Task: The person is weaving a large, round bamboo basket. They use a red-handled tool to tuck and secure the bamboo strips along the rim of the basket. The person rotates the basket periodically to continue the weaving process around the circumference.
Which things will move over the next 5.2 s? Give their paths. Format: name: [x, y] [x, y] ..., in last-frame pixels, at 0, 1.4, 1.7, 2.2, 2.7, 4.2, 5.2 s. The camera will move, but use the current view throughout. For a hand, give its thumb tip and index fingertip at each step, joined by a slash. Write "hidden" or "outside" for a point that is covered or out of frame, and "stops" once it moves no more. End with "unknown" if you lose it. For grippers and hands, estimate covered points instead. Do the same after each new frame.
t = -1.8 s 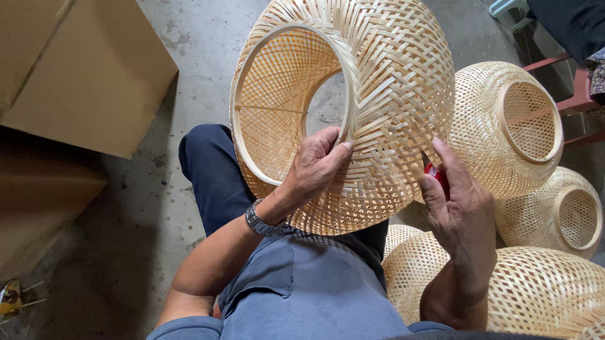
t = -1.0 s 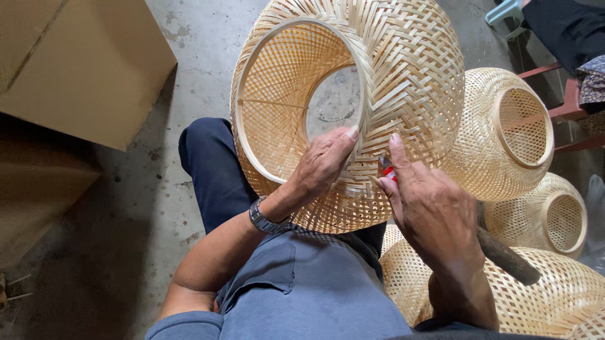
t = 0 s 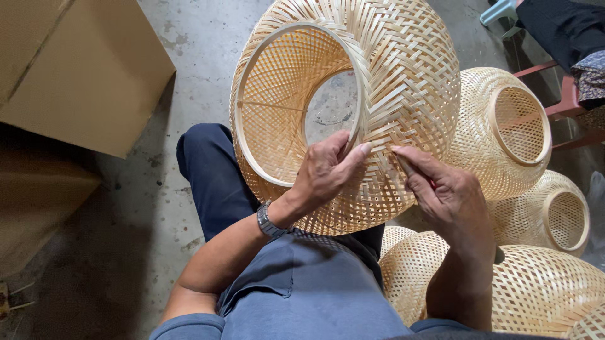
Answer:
large round woven bamboo basket: [344, 111] [333, 126] [333, 126] [332, 126] [332, 127] [339, 110] [344, 111]
long-handled tool with red band: [416, 176] [375, 181] [374, 179] [380, 165] [471, 159] [448, 158] [470, 130]
left hand: [365, 148]/[351, 159] [347, 158]/[325, 151] [348, 160]/[323, 153] [342, 161]/[326, 156] [345, 145]/[333, 143] [352, 153]/[336, 127] [362, 94]/[368, 103]
right hand: [405, 173]/[398, 147] [379, 217]/[344, 167] [363, 193]/[345, 172] [364, 171]/[350, 155] [450, 140]/[455, 155] [435, 156]/[433, 124] [443, 130]/[446, 92]

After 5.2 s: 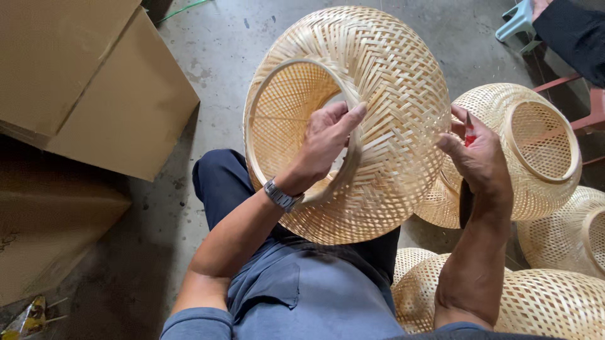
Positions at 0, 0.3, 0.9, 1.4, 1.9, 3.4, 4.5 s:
large round woven bamboo basket: [347, 125] [336, 108] [333, 105] [333, 116] [332, 118] stops
long-handled tool with red band: [470, 140] [446, 173] [426, 192] [417, 210] [418, 231] [389, 178] hidden
left hand: [362, 109]/[370, 117] [370, 131]/[372, 120] [366, 155]/[365, 143] [363, 156]/[361, 153] [362, 157]/[359, 156] [357, 160]/[358, 156] [353, 162]/[357, 151]
right hand: [440, 140]/[446, 104] [416, 169]/[429, 133] [404, 188]/[418, 157] [394, 198]/[413, 182] [433, 204]/[403, 204] [376, 179]/[379, 147] [433, 169]/[439, 164]

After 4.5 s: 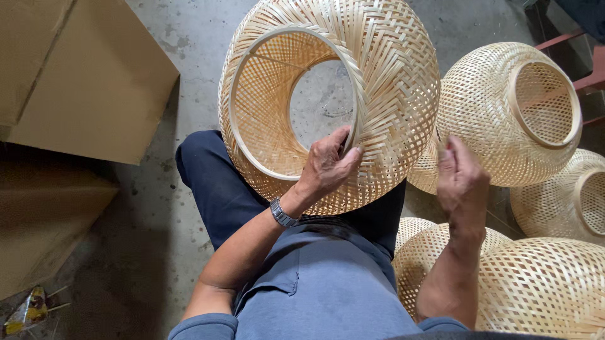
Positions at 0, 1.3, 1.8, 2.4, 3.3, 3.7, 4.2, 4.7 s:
long-handled tool with red band: hidden [395, 157] [390, 148] [385, 150] [434, 141] [456, 137] [435, 151] [445, 162]
left hand: [357, 147]/[360, 134] [354, 143]/[359, 130] [355, 145]/[360, 131] [354, 146]/[359, 132] [357, 143]/[352, 147] [362, 133]/[360, 135] [357, 119]/[354, 122] [365, 136]/[363, 141]
right hand: [441, 149]/[445, 142] [376, 159]/[375, 133] [368, 158]/[375, 133] [365, 157]/[369, 138] [392, 151]/[392, 128] [434, 130]/[449, 99] [412, 138]/[425, 112] [415, 148]/[438, 122]

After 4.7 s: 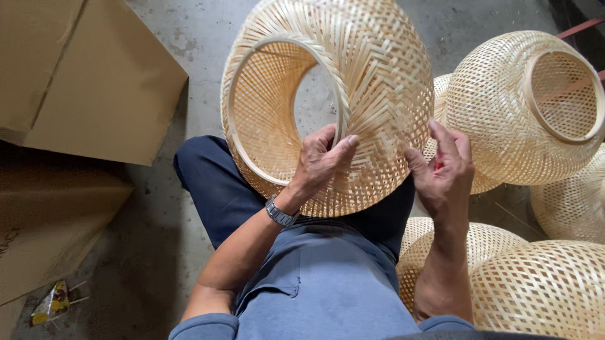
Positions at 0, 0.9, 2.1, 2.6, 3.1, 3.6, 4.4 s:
long-handled tool with red band: [437, 164] [378, 175] [372, 176] [413, 147] [401, 113] [389, 134] [385, 134]
left hand: [354, 139]/[354, 143] [354, 147]/[363, 142] [352, 149]/[361, 135] [350, 149]/[358, 130] stops
right hand: [404, 150]/[430, 123] [354, 186]/[369, 139] [351, 179]/[366, 145] [399, 151]/[409, 123] [395, 128]/[415, 118] [396, 140]/[384, 132] [391, 145]/[385, 134]

